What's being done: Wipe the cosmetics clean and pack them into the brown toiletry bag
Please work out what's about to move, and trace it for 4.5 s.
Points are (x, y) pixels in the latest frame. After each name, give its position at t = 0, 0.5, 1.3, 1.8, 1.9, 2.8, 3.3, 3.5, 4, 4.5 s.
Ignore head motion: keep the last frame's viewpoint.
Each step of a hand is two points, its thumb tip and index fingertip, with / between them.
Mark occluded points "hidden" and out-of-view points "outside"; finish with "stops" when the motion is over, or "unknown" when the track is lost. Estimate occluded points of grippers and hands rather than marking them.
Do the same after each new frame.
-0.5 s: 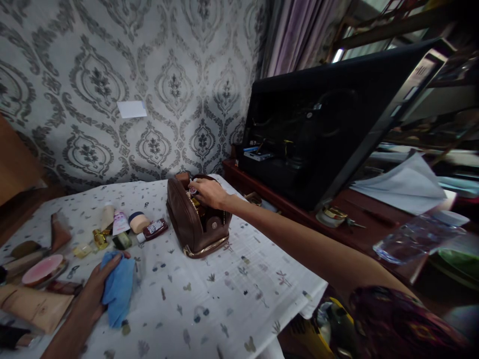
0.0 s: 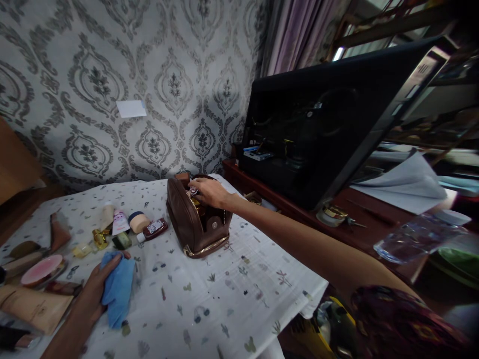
blue cleaning cloth: (118, 289) (119, 289) (119, 290) (121, 288) (121, 288) (122, 288) (127, 284) (145, 259) (182, 241) (127, 264)
pink bottle with silver cap: (194, 192) (194, 193) (202, 193) stops
left hand: (127, 254)/(126, 256) (126, 255)/(126, 256) (127, 255)/(128, 256) (127, 255)/(128, 256) (128, 255)/(127, 256) (131, 256)/(130, 258) (134, 253)/(131, 256) (156, 243)/(153, 231) (185, 243)/(187, 219) (126, 258)/(129, 247)
right hand: (194, 195)/(190, 187) (195, 195)/(191, 190) (202, 188)/(199, 186) (205, 176)/(200, 169) (207, 172)/(201, 166) unknown

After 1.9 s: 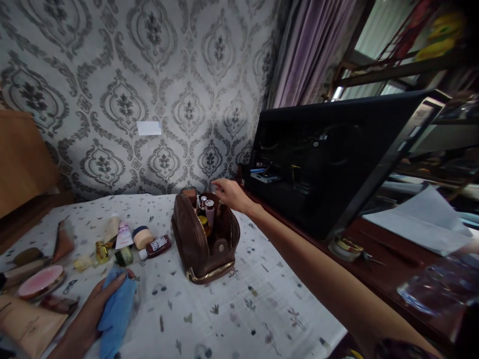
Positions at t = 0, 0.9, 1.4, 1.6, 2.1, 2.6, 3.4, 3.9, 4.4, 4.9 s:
blue cleaning cloth: (117, 311) (119, 311) (124, 308) (147, 280) (186, 262) (127, 283) (110, 244) (103, 251) (142, 313) (148, 292)
cream tube with white cap: (112, 229) (112, 229) (112, 229) (112, 229) (112, 229) (112, 229) (112, 229) (110, 227) (158, 270) (156, 301)
left hand: (129, 273)/(128, 274) (132, 274)/(129, 276) (136, 271)/(131, 274) (160, 262)/(157, 249) (189, 266)/(193, 239) (126, 275)/(131, 263) (118, 230)/(109, 229) (107, 224)/(103, 232) (146, 307)/(141, 285) (163, 263)/(156, 261)

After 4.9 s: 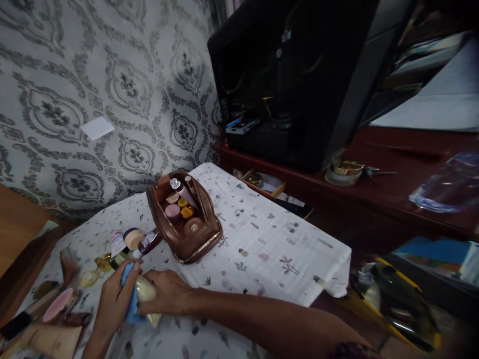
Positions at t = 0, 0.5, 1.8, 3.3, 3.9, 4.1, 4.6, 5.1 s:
blue cleaning cloth: (132, 294) (120, 302) (111, 337) (98, 345) (113, 342) (113, 341) (118, 341) (128, 298)
cream tube with white cap: (147, 296) (141, 287) (131, 303) (130, 311) (126, 317) (127, 316) (129, 332) (128, 325)
left hand: (137, 265)/(138, 262) (122, 263)/(128, 262) (112, 296)/(127, 277) (101, 307)/(121, 286) (125, 299)/(139, 285) (127, 298)/(136, 294) (134, 307)/(142, 310) (131, 300)/(139, 273)
right hand: (132, 320)/(139, 288) (141, 306)/(140, 275) (130, 298)/(139, 291) (131, 297)/(137, 304) (126, 324)/(143, 298) (128, 307)/(147, 292) (132, 292)/(137, 281) (131, 294)/(147, 283)

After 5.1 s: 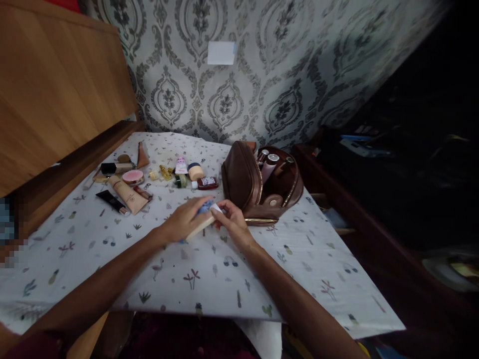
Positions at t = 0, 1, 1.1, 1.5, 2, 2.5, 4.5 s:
blue cleaning cloth: (203, 209) (198, 227) (199, 236) (193, 230) (204, 231) (253, 194) (258, 193)
cream tube with white cap: (202, 225) (207, 194) (202, 199) (198, 200) (213, 200) (323, 172) hidden
left hand: (210, 213)/(213, 199) (195, 192)/(201, 199) (209, 205)/(208, 206) (199, 191)/(204, 192) (221, 212)/(220, 196) (257, 185)/(267, 175) (253, 190)/(274, 172)
right hand: (212, 209)/(216, 210) (213, 211)/(226, 205) (207, 218)/(217, 212) (203, 220)/(213, 217) (223, 213)/(234, 191) (362, 165)/(354, 158) unknown

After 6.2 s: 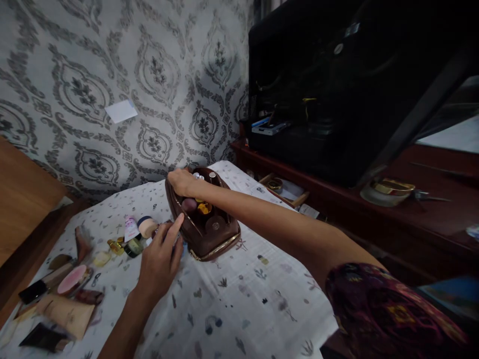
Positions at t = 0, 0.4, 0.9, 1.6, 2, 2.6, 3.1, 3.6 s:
blue cleaning cloth: (185, 245) (185, 244) (168, 269) (124, 261) (130, 252) (142, 282) (138, 279) (136, 289)
small green jar with dark lid: (134, 247) (134, 247) (134, 247) hidden hidden (153, 274) (155, 278) (149, 285)
left hand: (180, 237)/(184, 213) (180, 236)/(186, 214) (175, 266)/(172, 243) (129, 257)/(125, 245) (134, 255)/(129, 246) (152, 280)/(151, 272) (146, 273)/(148, 261) (140, 266)/(147, 263)

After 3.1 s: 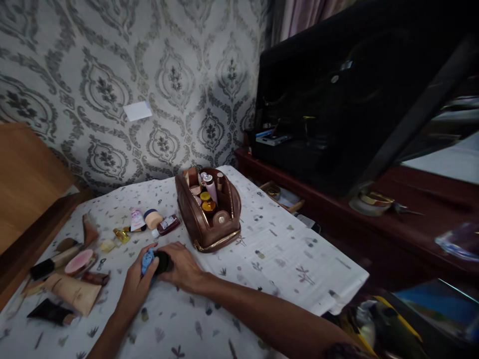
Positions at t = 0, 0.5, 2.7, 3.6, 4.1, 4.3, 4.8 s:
blue cleaning cloth: (147, 261) (144, 270) (151, 267) (151, 267) (159, 256) (173, 245) (196, 232)
small green jar with dark lid: (162, 262) (158, 267) (167, 255) (168, 252) (177, 238) (195, 231) (215, 196)
left hand: (155, 255)/(156, 248) (150, 250)/(154, 250) (154, 248)/(154, 252) (154, 248)/(154, 254) (158, 237)/(161, 241) (177, 230)/(178, 235) (197, 235)/(203, 213)
right hand: (154, 278)/(154, 256) (151, 286)/(150, 258) (159, 271)/(163, 245) (160, 268)/(161, 242) (173, 251)/(169, 227) (193, 242)/(186, 220) (212, 203)/(210, 187)

